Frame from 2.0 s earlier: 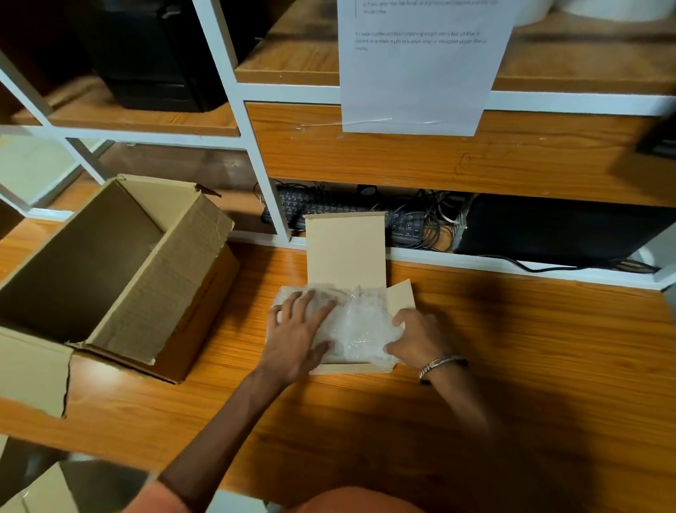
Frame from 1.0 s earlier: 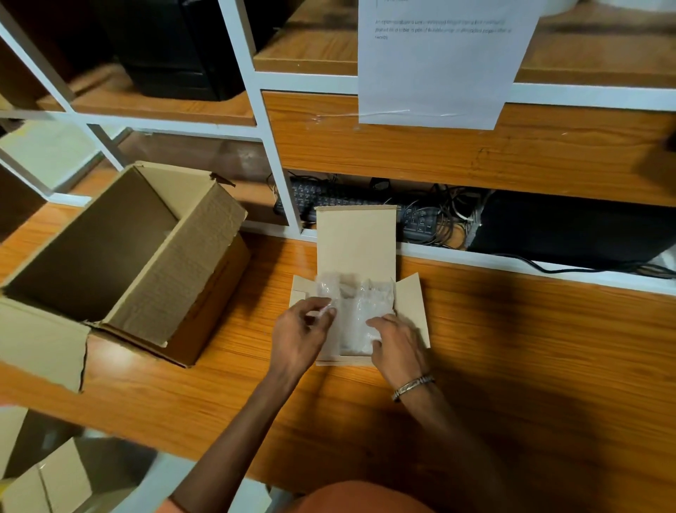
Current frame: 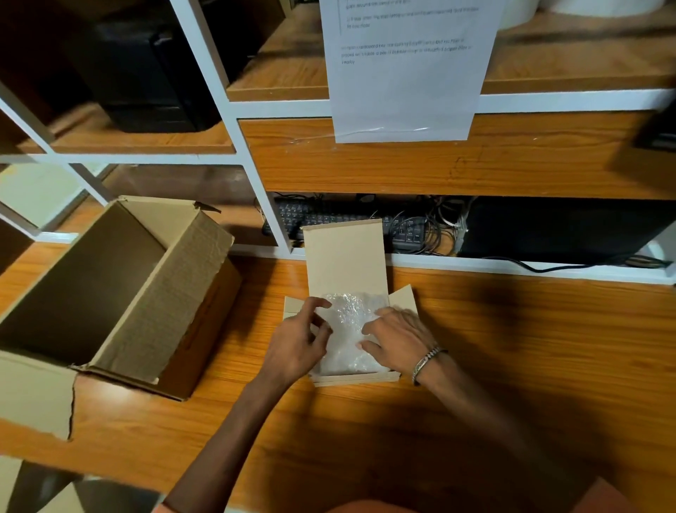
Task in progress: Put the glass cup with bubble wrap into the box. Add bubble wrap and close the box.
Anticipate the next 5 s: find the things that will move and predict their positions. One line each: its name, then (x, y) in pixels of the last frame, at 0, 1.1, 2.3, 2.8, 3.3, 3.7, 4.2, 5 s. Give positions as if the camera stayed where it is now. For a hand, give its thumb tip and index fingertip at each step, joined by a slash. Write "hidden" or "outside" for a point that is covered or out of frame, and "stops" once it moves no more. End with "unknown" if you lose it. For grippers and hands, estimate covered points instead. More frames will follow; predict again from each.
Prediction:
bubble wrap sheet: (349, 333) (353, 337) (358, 343) (358, 343) (358, 343) (358, 343) (358, 343) hidden
bubble wrap sheet: hidden hidden hidden hidden (150, 313) (107, 320) (152, 227) (342, 320)
left hand: (329, 323)/(328, 302) (338, 365)/(337, 302) (238, 305)/(232, 278) (50, 320)/(38, 291) (6, 327)/(12, 293) (30, 293)/(26, 280) (118, 248)/(127, 257) (308, 306)/(292, 322)
right hand: (357, 340)/(370, 340) (379, 360)/(368, 307) (290, 299)/(287, 285) (106, 283)/(103, 265) (169, 308)/(172, 297) (109, 310)/(111, 296) (191, 217)/(180, 190) (361, 293)/(355, 282)

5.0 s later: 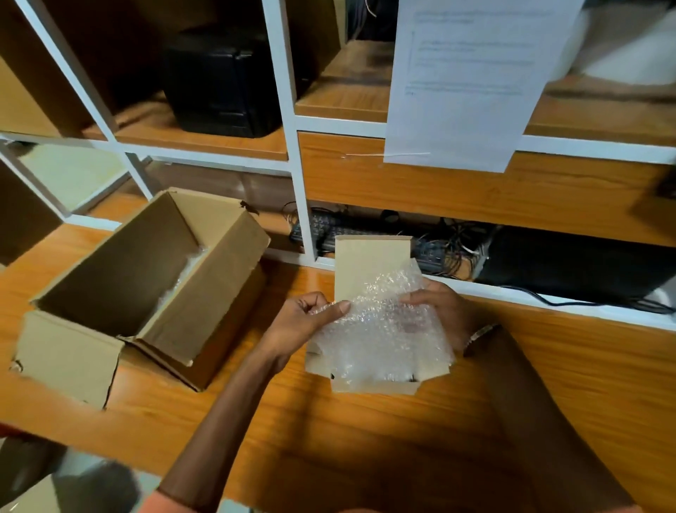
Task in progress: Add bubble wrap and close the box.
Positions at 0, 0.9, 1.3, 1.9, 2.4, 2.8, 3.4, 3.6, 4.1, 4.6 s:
bubble wrap sheet: (377, 324) (378, 336) (378, 340) (374, 346) stops
left hand: (349, 306)/(330, 320) (343, 306)/(324, 304) (341, 324)/(319, 298) (344, 364)/(350, 310) (345, 369)/(347, 313) (344, 365)/(346, 319) (343, 370)/(333, 317) (346, 367)/(336, 319) (340, 360)/(339, 325) (341, 350)/(342, 319)
right hand: (396, 301)/(389, 290) (414, 311)/(417, 308) (425, 323)/(438, 299) (417, 357)/(397, 321) (418, 369)/(400, 333) (405, 380)/(396, 331) (411, 369)/(412, 335) (410, 370)/(410, 339) (408, 384)/(409, 345) (396, 380)/(402, 344)

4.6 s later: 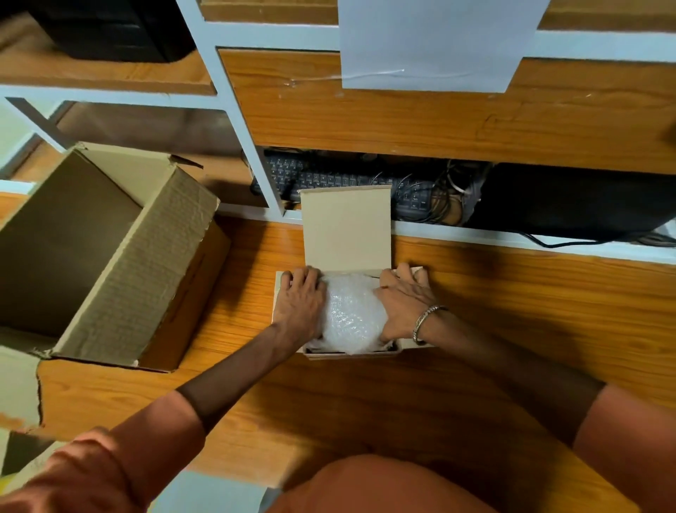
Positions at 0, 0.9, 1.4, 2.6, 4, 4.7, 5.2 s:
left hand: (315, 318)/(315, 284) (320, 347)/(315, 285) (328, 343)/(320, 277) (330, 337)/(340, 280) (317, 339)/(328, 283) (326, 338)/(326, 274) (254, 290)/(250, 242)
right hand: (375, 348)/(382, 307) (389, 340)/(396, 309) (383, 350)/(381, 298) (384, 341)/(378, 299) (394, 340)/(381, 285) (380, 342)/(378, 280) (311, 300)/(307, 262)

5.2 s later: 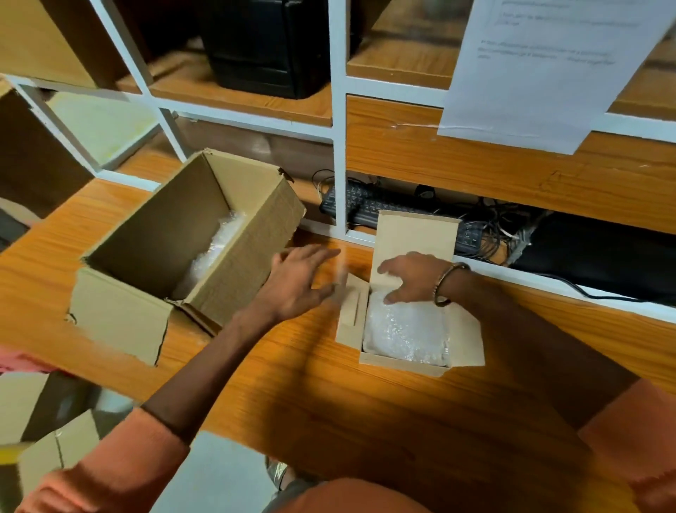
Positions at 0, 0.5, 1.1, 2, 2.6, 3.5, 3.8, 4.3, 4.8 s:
bubble wrap sheet: hidden hidden (218, 265) (217, 199) (384, 250) (379, 290) (379, 304) (393, 316) (396, 326)
left hand: (336, 285)/(338, 244) (141, 246)/(135, 219) (91, 255)/(107, 231) (195, 188)/(204, 184) (352, 249)/(350, 243) (375, 270)/(370, 270) (372, 256)/(369, 261) (353, 273)/(342, 263) (365, 328)/(371, 293)
right hand: (382, 301)/(378, 271) (198, 227)/(201, 210) (242, 283)/(245, 262) (236, 177)/(238, 157) (419, 230)/(426, 224) (363, 291)/(394, 252) (384, 284)/(385, 278) (478, 299)/(483, 302) (444, 344)/(437, 302)

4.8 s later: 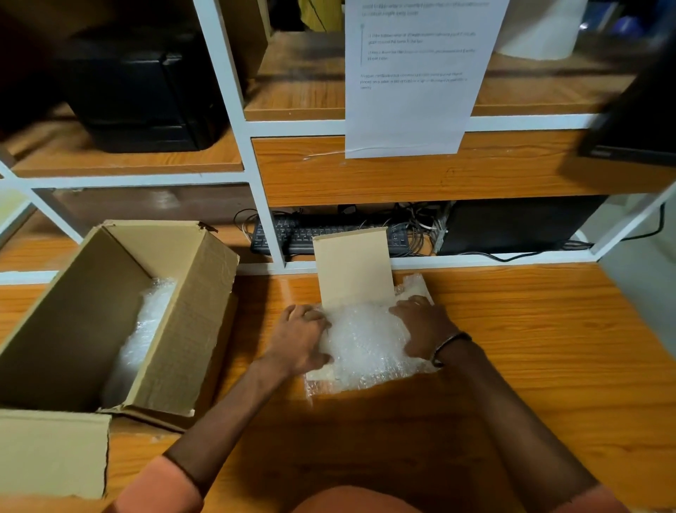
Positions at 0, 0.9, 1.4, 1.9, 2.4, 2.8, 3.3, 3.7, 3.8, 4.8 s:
bubble wrap sheet: (362, 343) (365, 339) (365, 338) (367, 337) (367, 336) (365, 335) (371, 329) (370, 332) (369, 332) (365, 340)
left hand: (334, 355)/(329, 319) (339, 354)/(335, 314) (342, 360)/(340, 315) (346, 341)/(344, 300) (320, 331)/(277, 338) (297, 325)/(281, 322) (357, 308)/(356, 309) (365, 354)/(364, 301) (362, 359)/(357, 300) (352, 363)/(353, 305)
right hand: (409, 344)/(391, 307) (403, 368)/(381, 318) (389, 355)/(381, 322) (392, 361)/(381, 319) (405, 333)/(414, 306) (411, 338)/(416, 312) (387, 321)/(384, 314) (381, 347)/(374, 295) (383, 355)/(372, 293) (385, 357)/(364, 309)

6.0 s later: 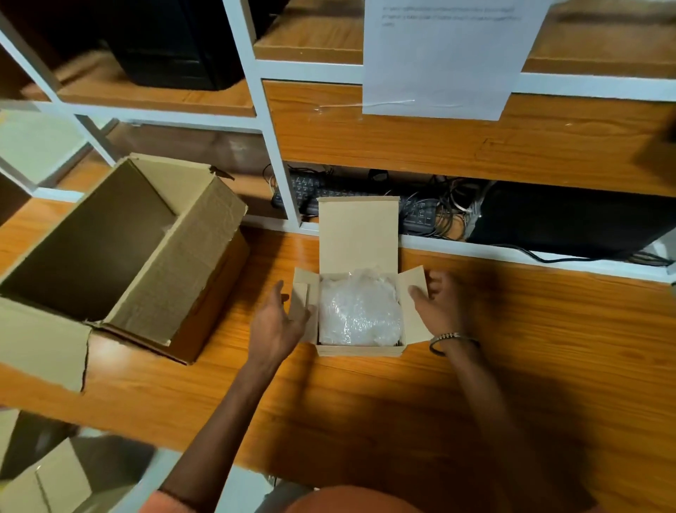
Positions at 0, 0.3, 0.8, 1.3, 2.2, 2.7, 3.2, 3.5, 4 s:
small cardboard box with hinged lid: (359, 305) (358, 304) (361, 305) (361, 303) (361, 316) (364, 321) (361, 317) stops
left hand: (312, 307)/(280, 280) (320, 295)/(316, 278) (345, 318)/(305, 276) (334, 321)/(318, 301) (332, 302)/(329, 281) (335, 313)/(331, 292) (330, 347)/(335, 330) (330, 350)/(336, 321) (319, 345)/(336, 317)
right hand: (408, 286)/(424, 275) (391, 300)/(390, 287) (381, 312)/(392, 289) (383, 313)/(394, 274) (394, 315)/(399, 271) (390, 322)/(387, 275) (390, 342)/(387, 314) (390, 350)/(385, 318) (389, 348)/(385, 319)

